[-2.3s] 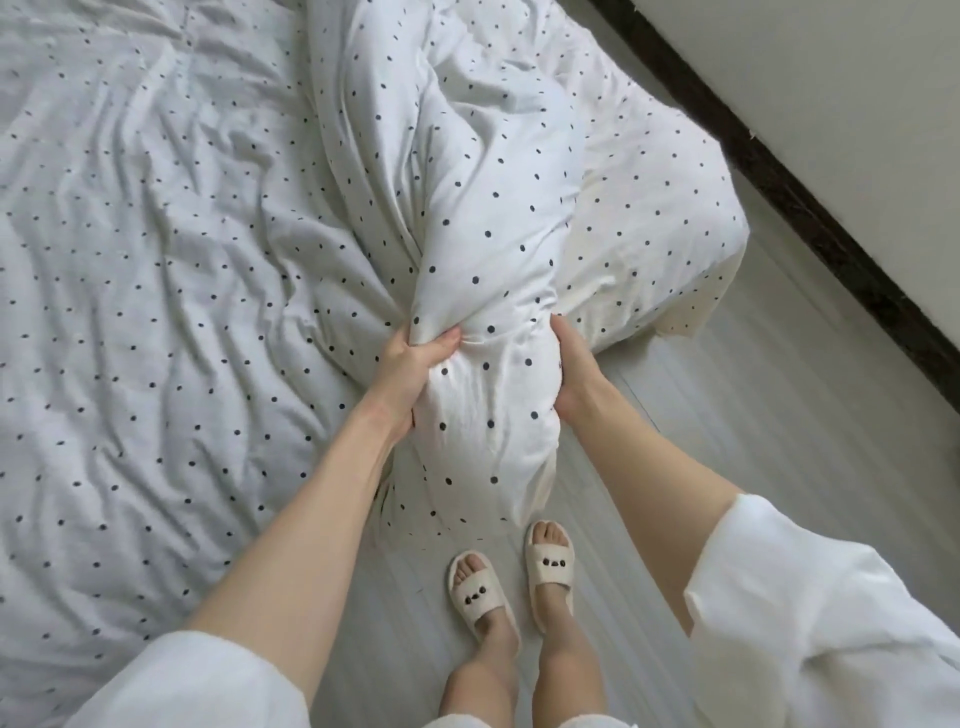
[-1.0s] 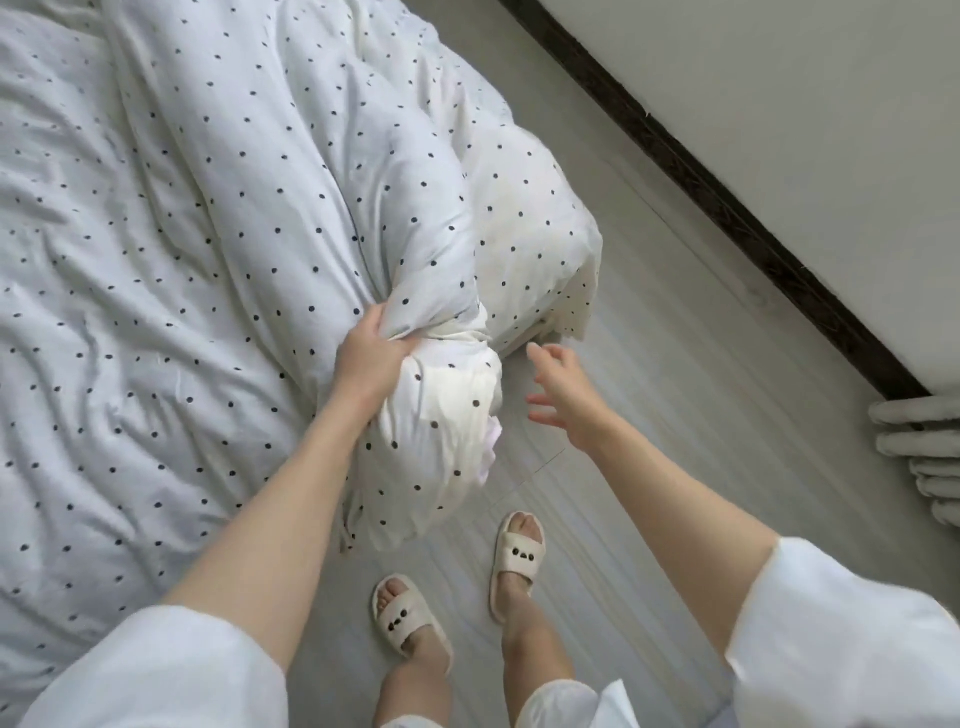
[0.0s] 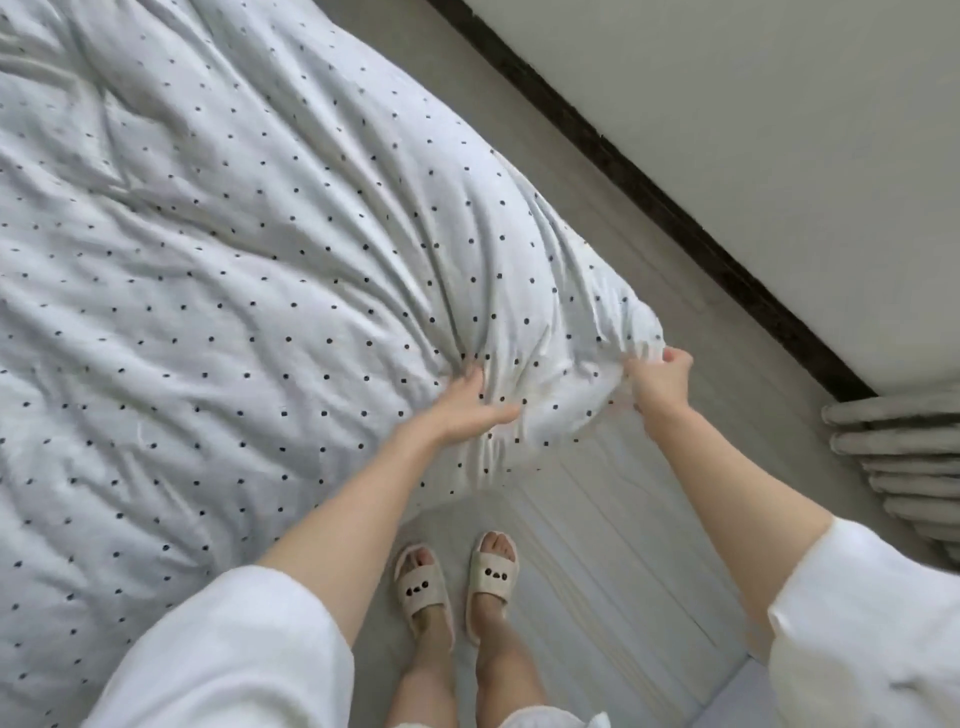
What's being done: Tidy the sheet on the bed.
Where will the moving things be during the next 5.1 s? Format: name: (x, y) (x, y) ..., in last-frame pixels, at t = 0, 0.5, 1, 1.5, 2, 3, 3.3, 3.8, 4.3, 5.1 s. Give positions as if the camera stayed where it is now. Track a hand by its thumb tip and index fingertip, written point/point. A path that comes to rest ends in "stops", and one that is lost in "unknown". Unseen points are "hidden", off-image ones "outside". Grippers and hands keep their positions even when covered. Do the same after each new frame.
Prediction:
white polka-dot duvet: (255, 285) (265, 244) (335, 167) (397, 126) (381, 138) (320, 125) (272, 83) (260, 100) (273, 55) (295, 110)
left hand: (522, 410)/(484, 370) (458, 315)/(455, 293) (494, 145)/(484, 118) (536, 85)/(518, 104) (556, 138)/(557, 120) (475, 140)/(452, 132) (429, 64)/(388, 49) (381, 87)/(341, 60) outside/(387, 5) (436, 85)/(410, 89)
right hand: (631, 358)/(657, 352) (572, 307)/(575, 283) (525, 171)/(535, 177) (581, 155)/(600, 180) (592, 196)/(594, 181) (564, 145)/(549, 159) (510, 81)/(497, 98) (458, 60)/(448, 79) outside/(333, 16) (425, 41)/(390, 39)

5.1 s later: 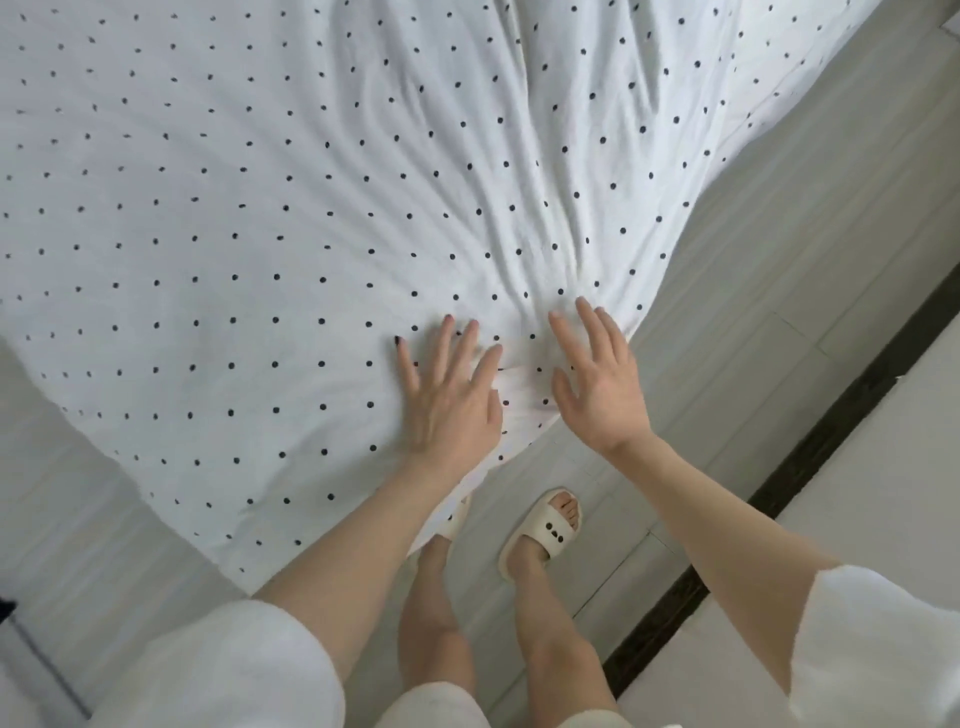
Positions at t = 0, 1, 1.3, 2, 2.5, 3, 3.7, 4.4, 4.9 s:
white polka-dot duvet: (330, 225) (384, 121) (449, 53) outside outside outside outside outside outside
left hand: (492, 393)/(490, 354) (591, 274)/(585, 233) (697, 164)/(691, 98) (724, 14)/outside (804, 79)/(802, 77) (743, 171)/(726, 174) (808, 12)/outside outside outside
right hand: (560, 365)/(559, 311) (689, 268)/(672, 259) (754, 159)/(730, 160) outside outside (891, 76)/(890, 15) outside outside outside

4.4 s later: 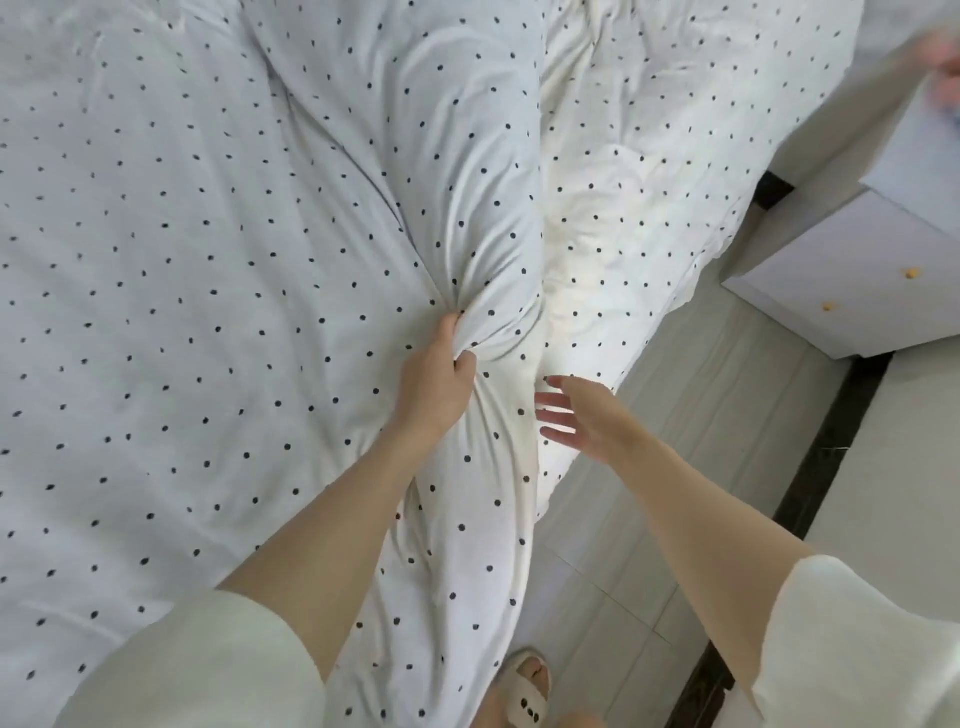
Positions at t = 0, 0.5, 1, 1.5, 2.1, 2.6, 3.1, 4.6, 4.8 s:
white polka-dot duvet: (270, 315) (239, 258) (399, 236) (398, 268) (449, 163) (421, 108) (416, 40) (528, 91) (571, 89)
left hand: (457, 346)/(457, 315) (504, 322)/(504, 311) (665, 324)/(649, 256) (601, 407)/(599, 371) (676, 188)/(659, 146) (578, 133)/(561, 119) (622, 65)/(582, 48) (694, 153)/(675, 108) (739, 125)/(691, 89)
right hand: (562, 386)/(543, 381) (562, 210)/(543, 231) (726, 270)/(729, 274) (654, 381)/(639, 362) (743, 224)/(702, 243) (654, 192)/(638, 202) (671, 36)/(652, 58) (755, 79)/(756, 86) (771, 56)/(765, 69)

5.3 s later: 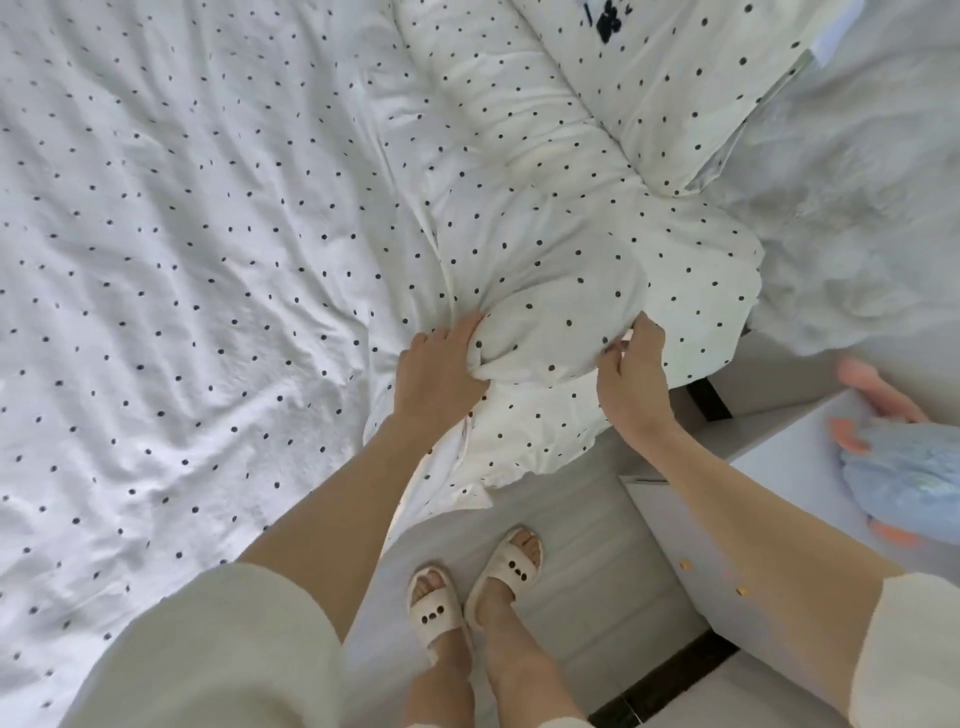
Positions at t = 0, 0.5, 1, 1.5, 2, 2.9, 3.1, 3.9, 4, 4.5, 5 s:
white polka-dot duvet: (255, 293) (173, 300) (340, 303) (334, 340) (310, 361) (239, 441) (227, 475) (243, 386) (261, 366) (336, 297) (378, 234)
left hand: (480, 368)/(471, 307) (454, 366)/(445, 323) (601, 447)/(604, 381) (560, 512)/(557, 477) (492, 509)/(479, 472) (245, 654)/(261, 632) outside/(244, 706) (371, 516)/(326, 475) (411, 466)/(378, 425) (593, 299)/(551, 276) (671, 244)/(644, 193)
right hand: (612, 347)/(616, 322) (575, 296)/(583, 226) (793, 355)/(763, 364) (697, 473)/(670, 450) (624, 451)/(610, 435) (369, 587)/(318, 555) (375, 613)/(317, 584) (556, 393)/(551, 353) (606, 345)/(607, 307) (619, 267)/(611, 275) (736, 235)/(735, 256)

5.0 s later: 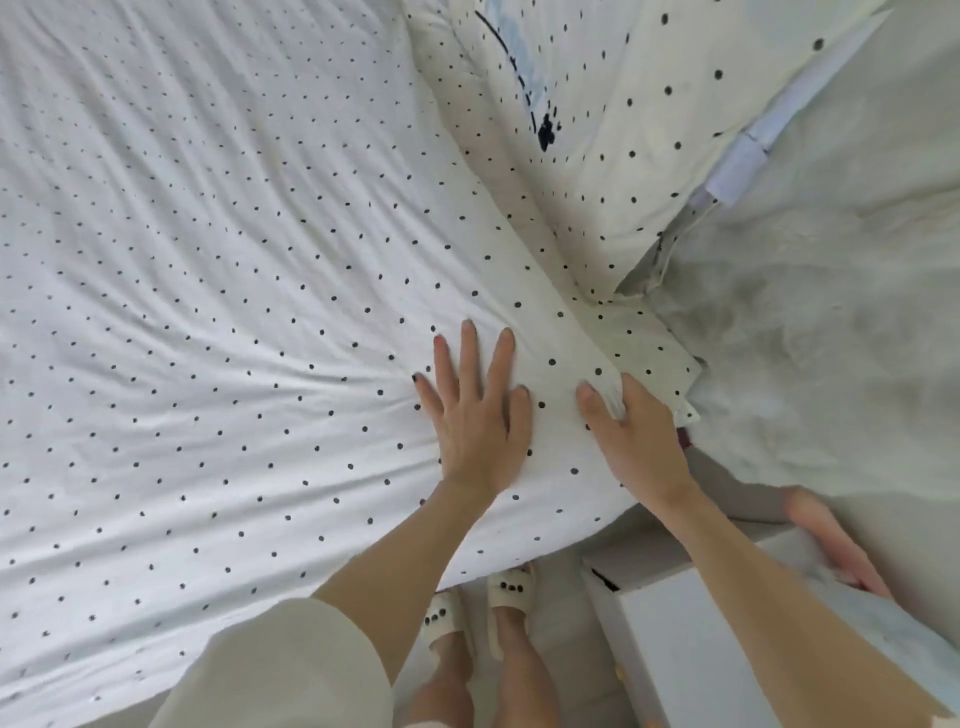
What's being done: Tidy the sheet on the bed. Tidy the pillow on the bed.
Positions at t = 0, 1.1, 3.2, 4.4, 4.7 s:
white polka-dot duvet: (270, 330) (282, 357) (173, 89) stops
cream polka-dot pillow with puppy lettering: (645, 120) (645, 120) outside (437, 169) (431, 153)
left hand: (517, 381)/(503, 325) (491, 507)/(488, 442) outside (320, 197)/(303, 234) (338, 171)/(296, 208)
right hand: (582, 382)/(588, 399) (562, 467)/(567, 410) unknown

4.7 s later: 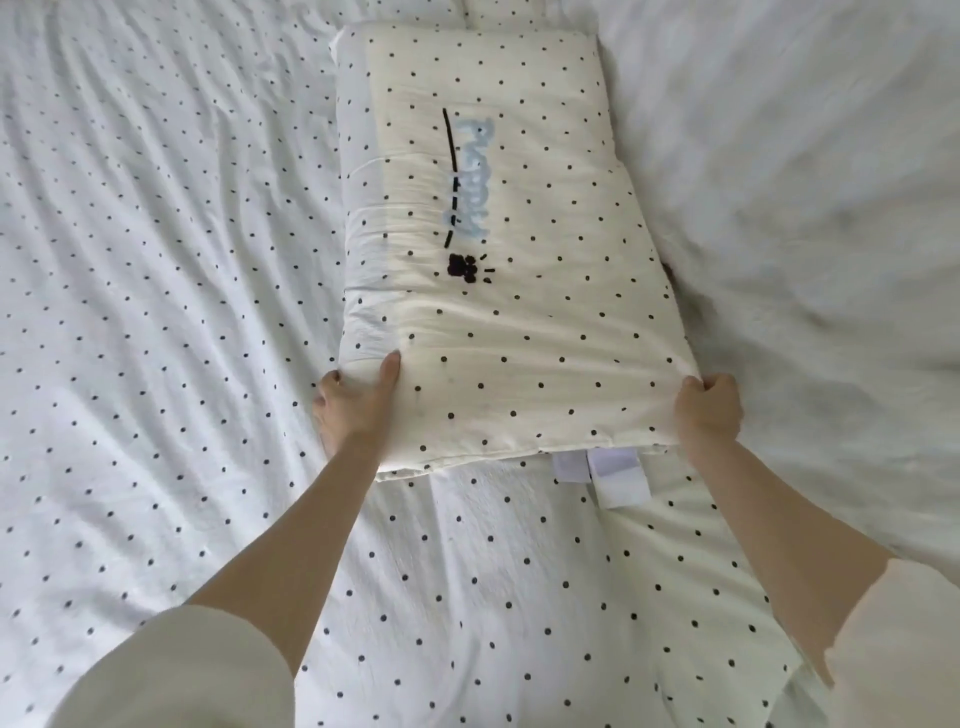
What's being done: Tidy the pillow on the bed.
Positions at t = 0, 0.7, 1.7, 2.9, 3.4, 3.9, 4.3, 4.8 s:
cream polka-dot pillow with puppy lettering: (495, 240) (515, 256) (511, 272) (508, 249) (512, 246) (510, 253) (518, 261) (521, 274)
left hand: (395, 353)/(340, 371) (446, 377)/(437, 337) (413, 316)/(390, 279) (446, 187)/(424, 158) (416, 188)/(406, 163) (417, 192)/(407, 169) (407, 222)/(393, 196) (433, 330)/(409, 301)
right hand: (698, 380)/(698, 384) (635, 222)/(653, 168) (561, 216)/(570, 158) (524, 139)/(536, 115) (459, 76)/(457, 34) (475, 84)/(491, 36) (457, 139)/(465, 100) (538, 216)/(549, 160)

